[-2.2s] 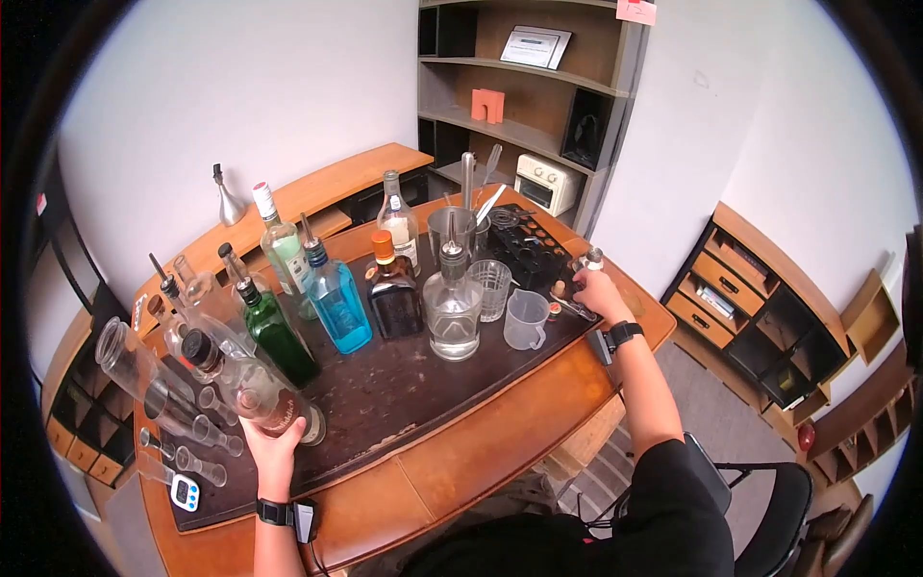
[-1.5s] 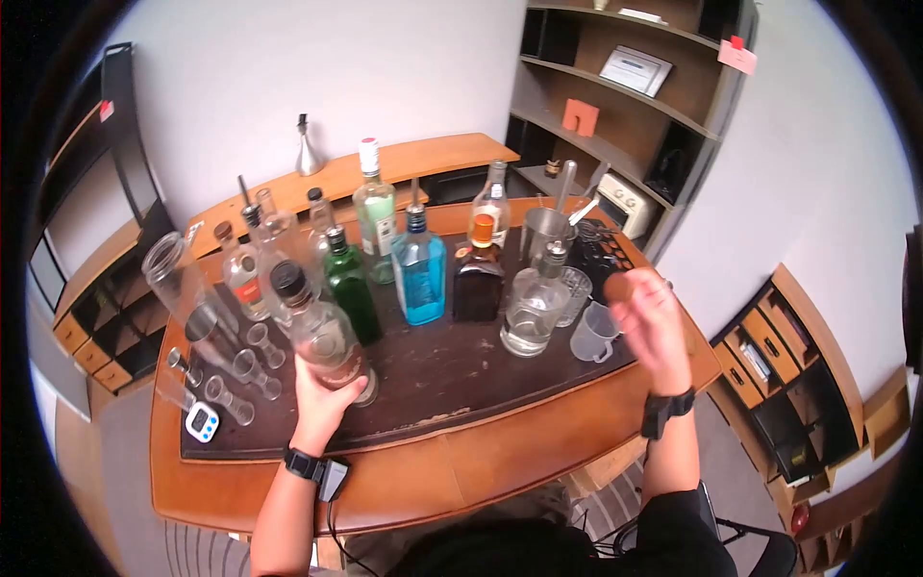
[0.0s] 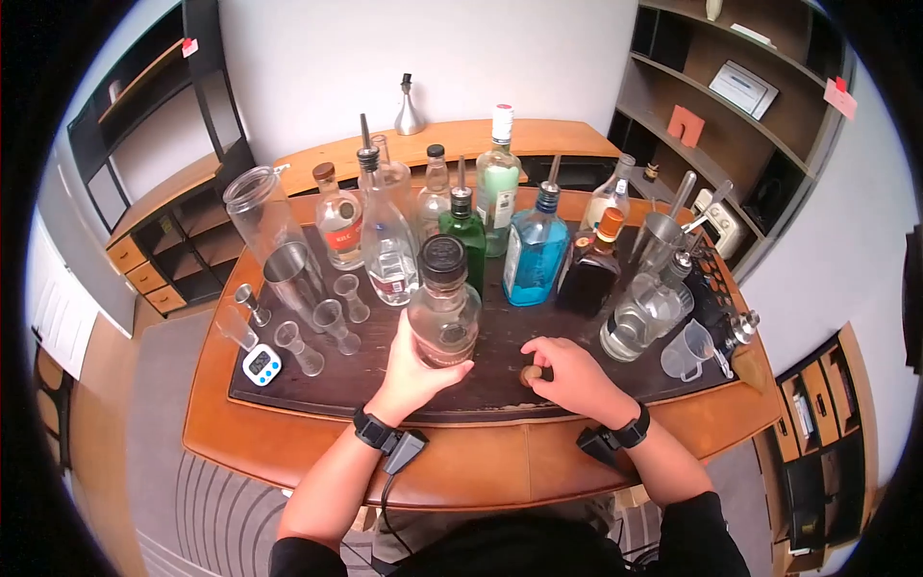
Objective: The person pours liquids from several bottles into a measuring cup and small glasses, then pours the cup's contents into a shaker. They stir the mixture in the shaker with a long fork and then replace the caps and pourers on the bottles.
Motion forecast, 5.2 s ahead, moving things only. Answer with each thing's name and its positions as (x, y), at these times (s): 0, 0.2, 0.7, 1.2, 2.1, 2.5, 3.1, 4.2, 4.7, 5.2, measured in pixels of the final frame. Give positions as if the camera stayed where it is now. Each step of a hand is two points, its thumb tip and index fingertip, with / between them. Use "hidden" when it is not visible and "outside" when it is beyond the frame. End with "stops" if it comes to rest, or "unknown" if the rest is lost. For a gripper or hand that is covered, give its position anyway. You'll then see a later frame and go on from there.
clear Glenfiddich bottle with black cap: (444, 313) (445, 311) (443, 306) (442, 307) (424, 314) (417, 314) (416, 313) (427, 311) (428, 313) hidden
cork stopper with brown wooden top: (531, 375) (531, 378) (537, 341) (524, 331) (527, 337) hidden hidden (529, 351) stops
cork stopper with black top: (712, 351) (712, 351) (712, 351) (712, 351) (712, 351) (712, 351) (712, 351) (710, 350) (729, 350) (738, 369)
left hand: (470, 365)/(436, 302) (470, 364)/(435, 301) (469, 362)/(434, 298) (468, 362)/(434, 298) (461, 363)/(427, 307) (455, 362)/(417, 303) (453, 361)/(416, 304) (460, 359)/(430, 305) (460, 360)/(430, 305) unknown
right hand: (532, 380)/(529, 354) (532, 388)/(530, 359) (524, 361)/(528, 325) (510, 364)/(526, 316) (522, 354)/(534, 335) (527, 365)/(533, 347) (522, 366)/(528, 346) (703, 359)/(708, 340) (728, 349)/(720, 344) (750, 368)/(724, 355)

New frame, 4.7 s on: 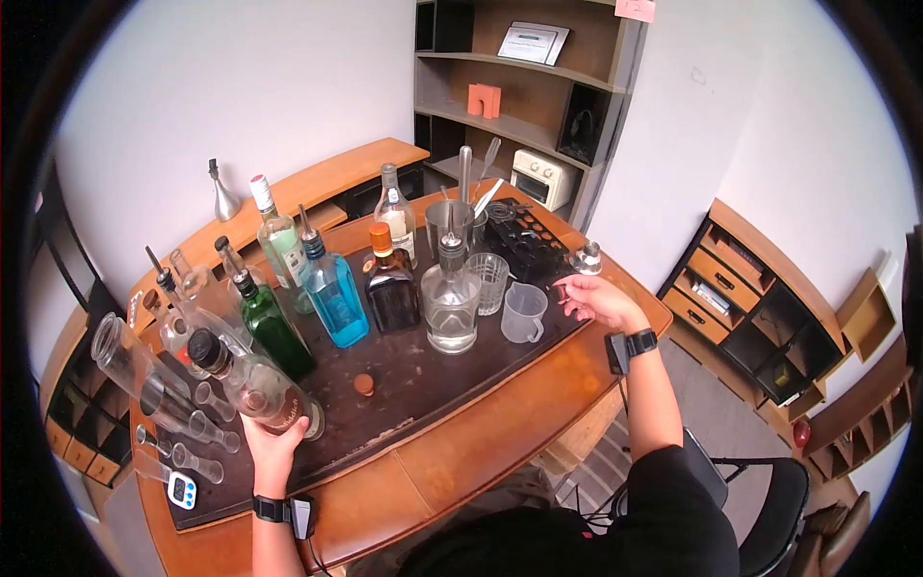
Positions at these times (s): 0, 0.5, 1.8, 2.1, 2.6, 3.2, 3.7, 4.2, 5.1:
cork stopper with brown wooden top: (363, 384) (363, 384) (363, 384) (363, 384) (358, 394) (356, 397) (512, 299) (576, 311) (568, 317)
cork stopper with black top: (564, 293) (555, 314) (558, 288) hidden hidden hidden hidden hidden hidden
right hand: (565, 291)/(556, 290) (573, 305)/(541, 305) (550, 296)/(552, 281) (411, 377)/(402, 357) (366, 402)/(348, 385) (363, 403)/(345, 390) (502, 325)/(508, 272) (571, 321)/(580, 295) (354, 458)/(332, 418)

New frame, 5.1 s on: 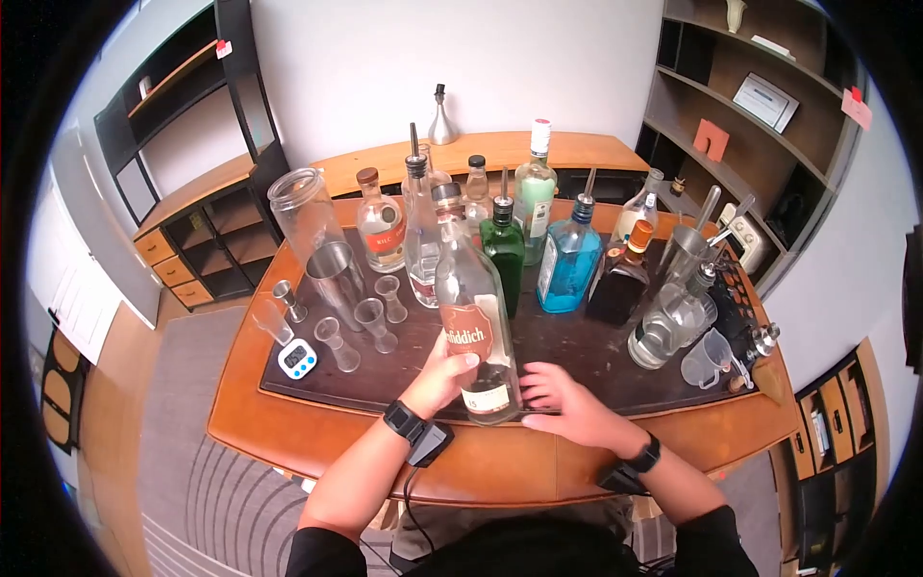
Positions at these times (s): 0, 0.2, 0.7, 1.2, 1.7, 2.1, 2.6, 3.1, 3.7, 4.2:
clear Glenfiddich bottle with black cap: (473, 313) (471, 314) (478, 318) (474, 323) (471, 323) (471, 324) (512, 330) (510, 322) (455, 294) (454, 294)
left hand: (475, 355)/(474, 317) (466, 360)/(483, 316) (492, 364)/(494, 321) (465, 363)/(496, 328) (459, 361)/(497, 327) (458, 361)/(496, 328) (523, 400)/(504, 324) (532, 379)/(492, 313) (492, 340)/(445, 295) (493, 340)/(446, 294)
right hand: (530, 418)/(526, 372) (501, 416)/(479, 383) (494, 428)/(529, 365) (490, 451)/(501, 381) (491, 452)/(499, 383) (494, 450)/(499, 382) (500, 423)/(519, 364) (507, 396)/(532, 343) (513, 401)/(515, 395) (512, 398)/(522, 399)

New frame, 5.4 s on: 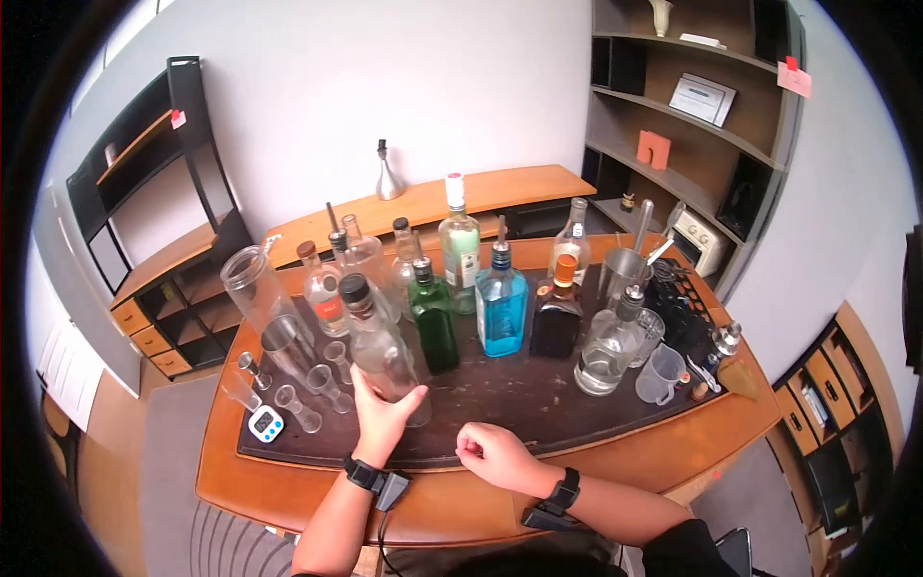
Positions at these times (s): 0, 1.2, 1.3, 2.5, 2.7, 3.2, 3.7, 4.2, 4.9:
clear Glenfiddich bottle with black cap: (384, 355) (400, 361) (405, 362) (448, 386) (525, 280) (524, 152) (521, 227) stops
left hand: (424, 388)/(378, 356) (434, 400)/(393, 360) (437, 402)/(396, 362) (436, 436)/(433, 377) (417, 416)/(429, 372) (424, 403)/(429, 374) (432, 402)/(429, 376) (433, 401)/(430, 380) (432, 398)/(434, 386)
right hand: (464, 453)/(467, 448) (461, 452)/(458, 447) (460, 452)/(457, 446) (440, 332)/(434, 316) (573, 112)/(543, 122) (530, 93)/(537, 85) (507, 190)/(513, 182) (512, 204)/(517, 199) (704, 332)/(708, 314)

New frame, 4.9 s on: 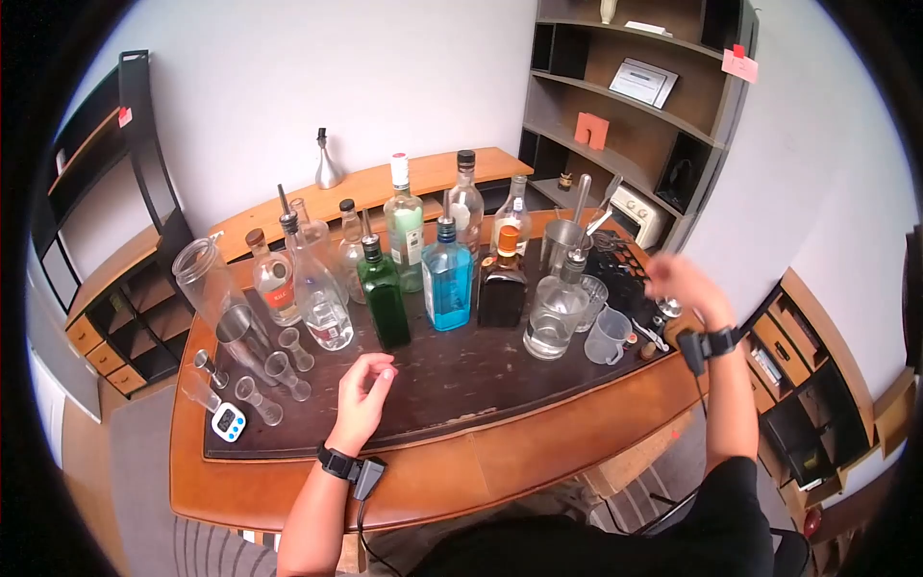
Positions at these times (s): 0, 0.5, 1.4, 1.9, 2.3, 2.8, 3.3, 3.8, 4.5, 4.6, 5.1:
cork stopper with brown wooden top: (648, 351) (646, 342) (660, 298) hidden hidden hidden hidden hidden hidden hidden hidden
left hand: (390, 372)/(391, 361) (393, 373)/(394, 365) (396, 375)/(395, 367) (397, 376)/(397, 369) (396, 379)/(384, 393) (388, 375)/(391, 371) (283, 338)/(260, 320) (297, 327)/(292, 324) (410, 323)/(373, 290) stops
right hand: (648, 292)/(650, 275) (645, 346)/(647, 335) (654, 313)/(659, 301) (660, 291)/(669, 286) (518, 344)/(540, 348) (496, 343)/(493, 332) (496, 337)/(497, 343) (495, 335)/(496, 341) (495, 334)/(496, 339) (497, 333)/(497, 338) (504, 333)/(515, 319)

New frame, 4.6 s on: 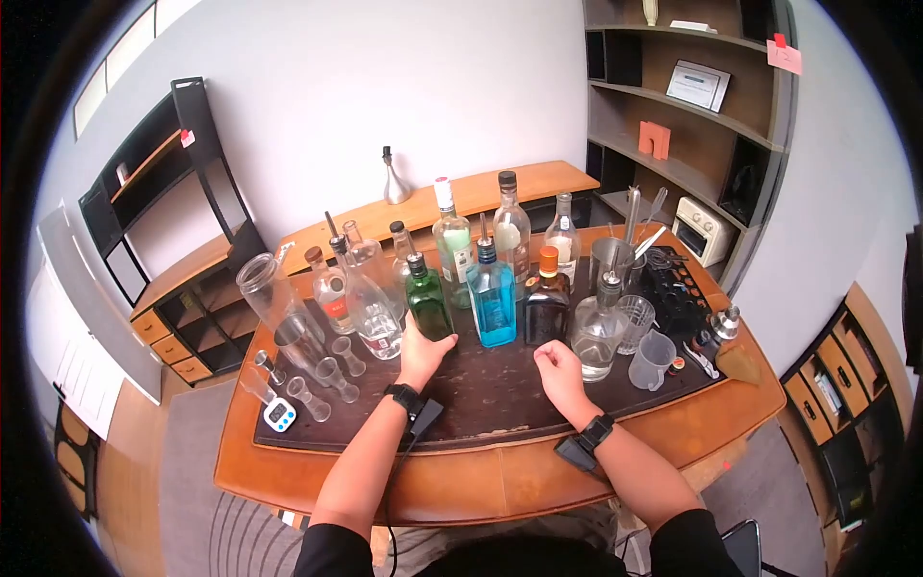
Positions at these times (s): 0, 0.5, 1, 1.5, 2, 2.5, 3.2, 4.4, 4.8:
small clear hourglass-shaped glass: (309, 398) (309, 398) (309, 398) (309, 398) (309, 398) (309, 398) (309, 398) (306, 396) (347, 395)
left hand: (454, 337)/(421, 306) (453, 335)/(422, 307) (438, 371)/(410, 352) (429, 377)/(410, 350) (428, 377)/(409, 350) (429, 377)/(411, 351) (419, 375)/(413, 359) (335, 420)/(316, 398) (361, 417)/(363, 403)
right hand: (537, 352)/(537, 357) (545, 352)/(559, 338) (538, 338)/(583, 308) (546, 335)/(594, 316) (504, 343)/(529, 309) (479, 334)/(510, 307) (494, 362)/(507, 334) (498, 377)/(496, 368) (497, 371)/(505, 347)

